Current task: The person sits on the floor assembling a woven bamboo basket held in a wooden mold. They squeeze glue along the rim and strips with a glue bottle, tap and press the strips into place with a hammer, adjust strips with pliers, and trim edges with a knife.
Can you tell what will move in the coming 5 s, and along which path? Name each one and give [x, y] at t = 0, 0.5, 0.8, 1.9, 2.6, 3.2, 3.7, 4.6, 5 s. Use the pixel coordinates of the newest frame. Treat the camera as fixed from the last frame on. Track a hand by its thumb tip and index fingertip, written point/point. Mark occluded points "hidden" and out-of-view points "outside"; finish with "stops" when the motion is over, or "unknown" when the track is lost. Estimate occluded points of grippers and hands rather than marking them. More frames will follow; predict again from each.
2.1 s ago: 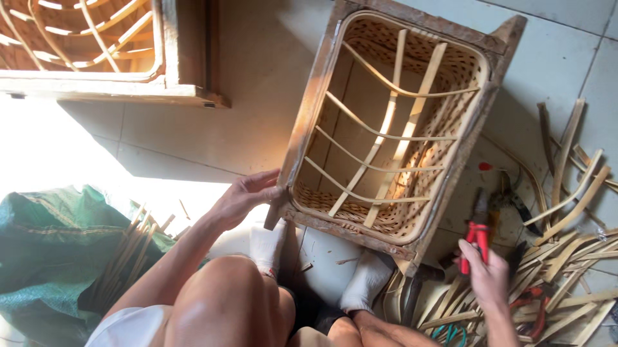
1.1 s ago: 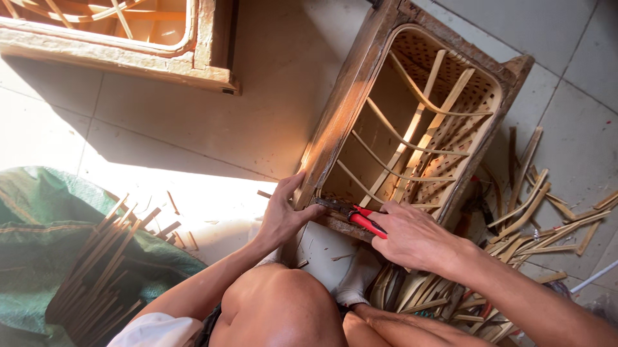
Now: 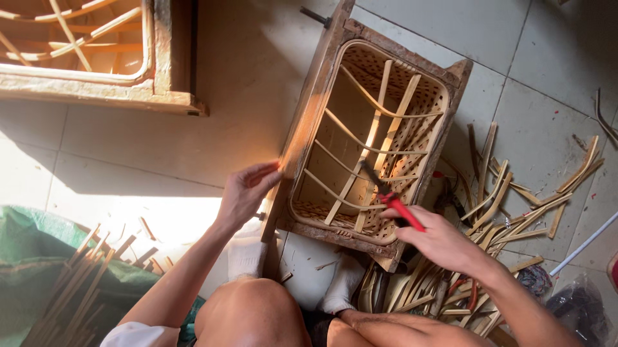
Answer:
red and black handled pliers: [389, 198] [452, 188] [440, 141] [409, 224] stops
dark claw hammer: [382, 281] [382, 281] [382, 281] [382, 281] [382, 283] [363, 268] [347, 249] [453, 242] [423, 232]
left hand: [280, 176]/[277, 162] [307, 178]/[313, 152] [310, 178]/[311, 143] [267, 249]/[307, 236] [286, 242]/[297, 219] [295, 238]/[302, 216] [274, 202]/[269, 179] [306, 244]/[313, 220] [298, 240]/[305, 217]
right hand: [398, 235]/[384, 219] [446, 209]/[426, 192] [437, 155]/[416, 150] [416, 241]/[424, 231] [371, 281]/[377, 280] [370, 288]/[372, 269] [355, 269]/[353, 245] [435, 254]/[447, 246] [411, 239]/[416, 224]

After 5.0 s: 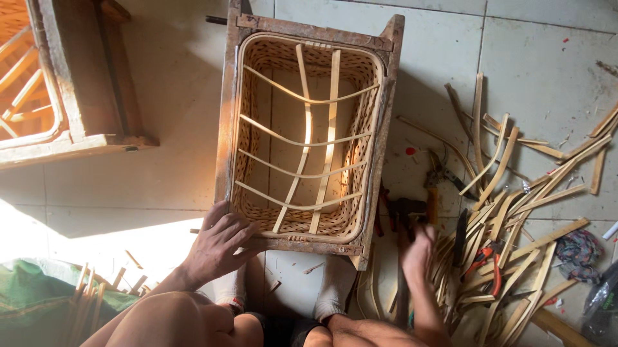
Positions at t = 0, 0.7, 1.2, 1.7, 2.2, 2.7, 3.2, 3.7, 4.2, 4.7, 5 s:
small glue bottle with red nozzle: hidden [426, 112] [336, 33] [329, 28] [349, 33] [366, 36] [384, 38] [389, 43] [422, 55] [394, 135] [396, 125]
left hand: [262, 247]/[259, 223] [239, 122]/[222, 94] [265, 43]/[237, 17] [264, 44]/[239, 18] [265, 48]/[243, 23] [262, 46]/[236, 22] [260, 45]/[235, 20] [257, 48]/[236, 22] [255, 49]/[232, 21] stops
right hand: [405, 224]/[408, 206] [411, 121]/[427, 101] [331, 51]/[334, 13] [326, 38]/[326, 8] [341, 44]/[345, 13] [357, 46]/[363, 17] [378, 51]/[384, 19] [385, 50]/[391, 23] [417, 64]/[428, 40] [394, 122]/[388, 131] [393, 110]/[388, 120]

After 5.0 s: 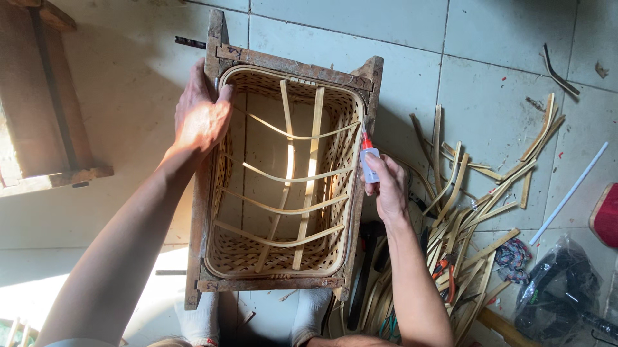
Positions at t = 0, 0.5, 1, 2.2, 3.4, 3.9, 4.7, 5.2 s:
small glue bottle with red nozzle: [370, 162] [365, 196] [362, 217] [351, 268] [349, 282] [341, 283] [300, 270] [286, 266]
left hand: [232, 85]/[202, 52] [233, 83]/[200, 49] [233, 81]/[202, 46] [233, 77]/[211, 64] [222, 278]/[200, 227] [225, 274]/[203, 226] [225, 266]/[205, 223] [226, 262]/[207, 221]
right hand: [368, 150]/[362, 155] [364, 186]/[357, 188] [358, 207]/[353, 209] [351, 263]/[346, 267] [347, 291]/[351, 268] [341, 291]/[344, 270] [301, 279]/[299, 259] [286, 276]/[286, 253]

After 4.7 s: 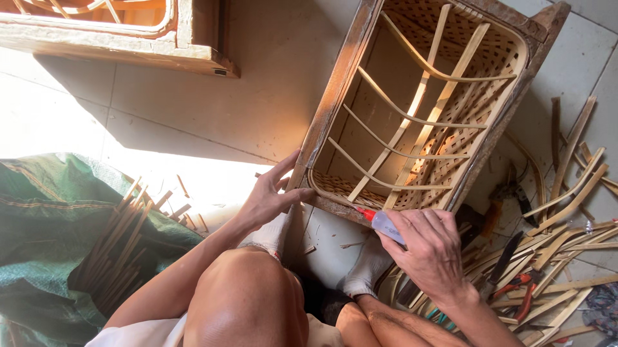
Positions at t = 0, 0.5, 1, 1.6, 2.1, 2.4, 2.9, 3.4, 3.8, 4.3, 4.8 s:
small glue bottle with red nozzle: [384, 225] [371, 216] [385, 206] [347, 129] [337, 131] [355, 100] [370, 73] [374, 47] [386, 14] outside outside
left hand: [309, 194]/[296, 151] [310, 192]/[299, 149] [309, 191]/[303, 152] [309, 177]/[305, 153] [310, 177]/[304, 153] [310, 176]/[305, 153] [312, 177]/[306, 153] [310, 178]/[306, 153] [309, 181]/[306, 155] [307, 182]/[304, 155] [306, 185]/[301, 159]
right hand: [382, 234]/[389, 212] [366, 226]/[375, 202] [384, 220]/[391, 195] [360, 125]/[345, 112] [342, 128]/[339, 116] [366, 93]/[360, 87] [381, 62]/[371, 55] [383, 39]/[377, 30] [395, 1]/outside outside outside

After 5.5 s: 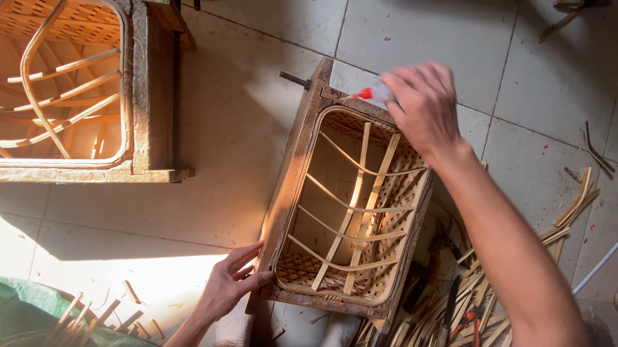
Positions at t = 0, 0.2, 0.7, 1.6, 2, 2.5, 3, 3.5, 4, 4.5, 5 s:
small glue bottle with red nozzle: [380, 93] [397, 131] [382, 121] [436, 159] [436, 157] [419, 218] [425, 210] [413, 262] [399, 273] [409, 300] hidden
left hand: [267, 277]/[261, 243] [264, 277]/[259, 243] [264, 276]/[259, 242] [246, 276]/[239, 248] [243, 276]/[237, 248] [242, 278]/[235, 248] [244, 279]/[236, 248] [245, 278]/[236, 248] [247, 275]/[240, 245] [242, 249]/[247, 235] [265, 123]/[275, 130]
right hand: [380, 96]/[382, 82] [391, 142]/[400, 122] [387, 129]/[390, 113] [433, 168]/[447, 152] [434, 166]/[446, 151] [423, 216]/[413, 219] [429, 206]/[416, 205] [416, 261]/[401, 257] [402, 272]/[393, 276] [407, 304]/[405, 289] [416, 217]/[425, 211]

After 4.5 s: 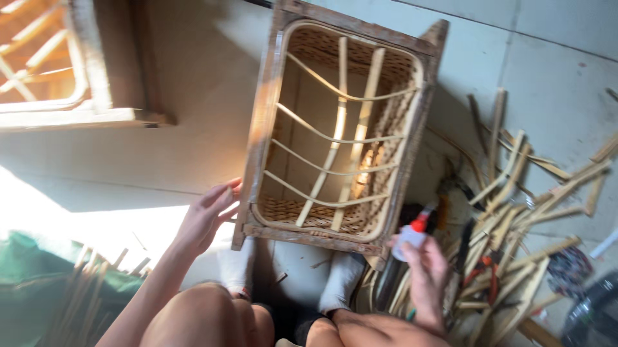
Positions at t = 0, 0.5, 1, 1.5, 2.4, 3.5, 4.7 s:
woven bamboo basket in wooden mold: [338, 133] [338, 133] [333, 138] [341, 146] [308, 96] [333, 112] [333, 112]
knife with dark blade and wooden handle: [462, 258] [462, 258] [462, 258] [462, 258] [462, 258] [395, 250] [490, 234]
left hand: [228, 192]/[238, 182] [232, 51]/[252, 66] outside/[291, 8] outside [233, 200]/[229, 190] [331, 229]/[327, 212] [362, 229]/[379, 209]
right hand: [407, 243]/[407, 230] [419, 153]/[430, 145] [430, 120]/[431, 120] [466, 77]/[433, 89] [333, 235]/[335, 232] [398, 272]/[385, 234] [471, 245]/[477, 199]

